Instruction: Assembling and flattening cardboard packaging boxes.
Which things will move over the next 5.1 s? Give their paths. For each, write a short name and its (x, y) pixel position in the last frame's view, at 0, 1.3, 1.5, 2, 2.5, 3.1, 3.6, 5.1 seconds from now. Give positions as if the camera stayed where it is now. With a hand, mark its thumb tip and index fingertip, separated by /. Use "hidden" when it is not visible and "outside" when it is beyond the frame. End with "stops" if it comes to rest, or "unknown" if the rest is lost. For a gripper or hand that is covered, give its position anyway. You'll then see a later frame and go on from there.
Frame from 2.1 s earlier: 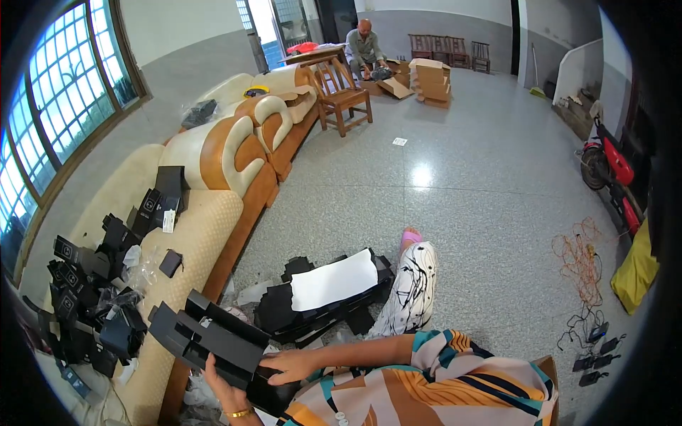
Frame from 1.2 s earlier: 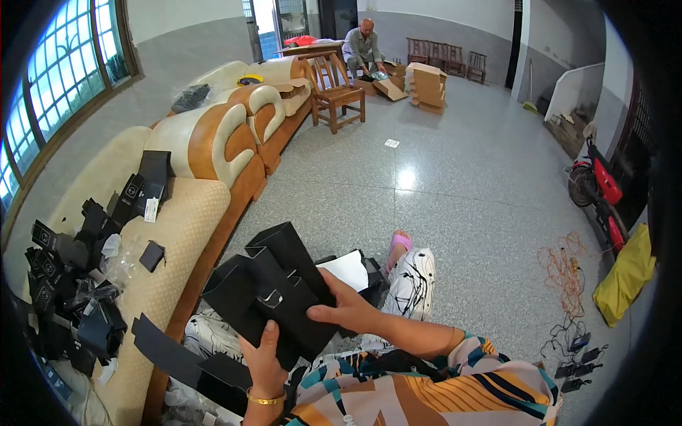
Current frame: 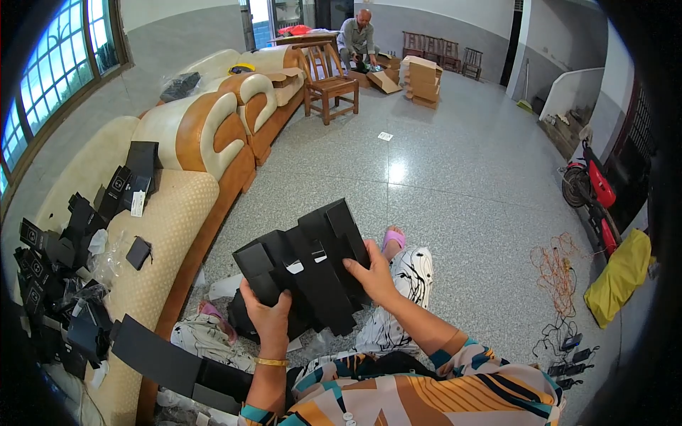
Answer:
black cardboard insert with two slots: (307, 272) (329, 263) (330, 265) (304, 196) (260, 259) (254, 248) (294, 271) (330, 275)
left hand: (288, 292)/(260, 271) (245, 281)/(250, 275) (246, 281)/(250, 271) (232, 282)/(259, 260) (235, 281)/(251, 268) (257, 285)/(259, 274) (247, 278)/(256, 273) (307, 291)/(299, 288)
right hand: (346, 261)/(353, 248) (405, 226)/(401, 228) (408, 225)/(402, 229) (392, 197)/(378, 205) (329, 267)/(322, 265) (331, 232)/(336, 224) (355, 253)/(336, 252) (388, 209)/(392, 200)

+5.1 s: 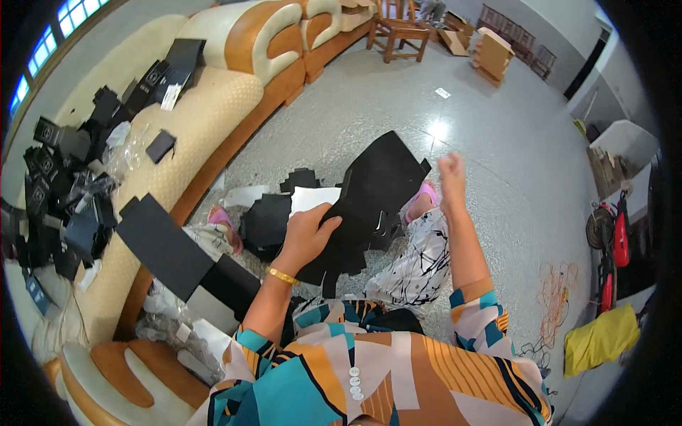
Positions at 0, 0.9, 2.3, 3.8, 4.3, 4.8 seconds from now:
black cardboard insert with two slots: (368, 208) (373, 244) (339, 180) (337, 212) (338, 219) (337, 212)
left hand: (339, 218)/(330, 212) (347, 219)/(340, 215) (261, 186)/(283, 181) (291, 226)/(290, 227) (287, 238)/(280, 237) (309, 237)/(306, 214)
right hand: (441, 159)/(446, 152) (381, 177)/(397, 186) (392, 121)/(400, 140) (381, 218)/(383, 217) (380, 229)/(388, 233) (335, 213)/(348, 191)

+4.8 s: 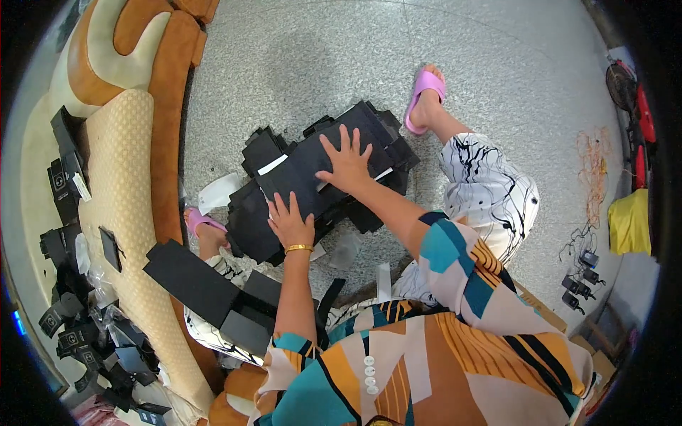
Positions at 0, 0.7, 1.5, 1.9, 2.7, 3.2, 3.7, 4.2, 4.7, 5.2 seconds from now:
black cardboard insert with two slots: (325, 170) (320, 179) (322, 176) (311, 183) (323, 179) (325, 179) (327, 177) (316, 181) (319, 246) (319, 246)
black cardboard box with long lid: (229, 300) (229, 300) (229, 300) (229, 300) (229, 300) (229, 300) (229, 300) (229, 300) (229, 300) (317, 281)
right hand: (323, 173)/(326, 137) (329, 182)/(334, 143) (353, 136)/(359, 113) (314, 172)/(307, 147) (355, 161)/(345, 140) (330, 169)/(337, 143) (334, 189)/(323, 168) (347, 166)/(344, 141) (310, 183)/(304, 171) (279, 285)/(271, 263)

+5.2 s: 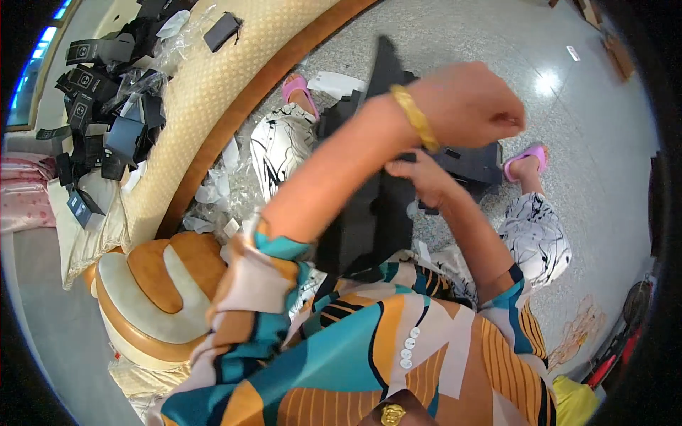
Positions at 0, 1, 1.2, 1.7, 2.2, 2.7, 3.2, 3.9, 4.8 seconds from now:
black cardboard box with long lid: (368, 208) (397, 288) (403, 300) (409, 295) (413, 308) (388, 299) (335, 283) (347, 247) (273, 110)
left hand: (513, 132)/(513, 123) (449, 228)/(408, 211) (451, 206)/(399, 205) (451, 210)/(409, 217) (434, 223)/(399, 230) (278, 139)/(297, 184) (195, 181)/(212, 220) (272, 235)/(279, 231) (149, 138)/(181, 90)
right hand: (389, 167)/(385, 151) (429, 309)/(458, 255) (428, 325)/(454, 294) (447, 340)/(453, 290) (412, 343)/(436, 314) (452, 358)/(484, 338) (526, 259)/(522, 256) (472, 259)/(468, 249) (433, 247)/(429, 232)

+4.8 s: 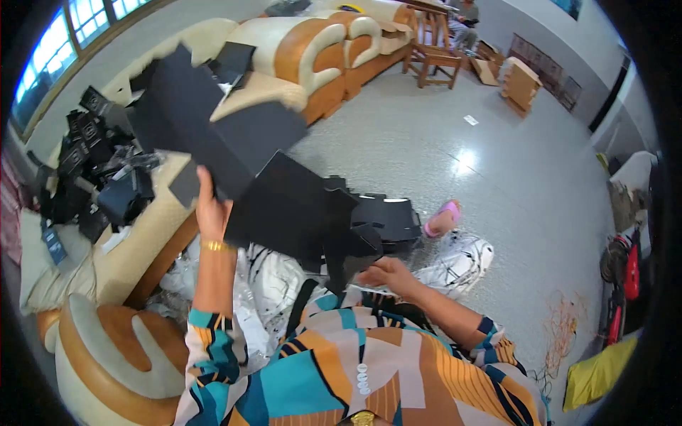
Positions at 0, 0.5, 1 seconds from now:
black cardboard box with long lid: (261, 176) (250, 190) (306, 207)
left hand: (196, 170)/(215, 154) (230, 147)/(232, 143) (304, 188)/(290, 204)
right hand: (369, 272)/(364, 266) (386, 197)/(422, 130) (380, 198)/(385, 183)

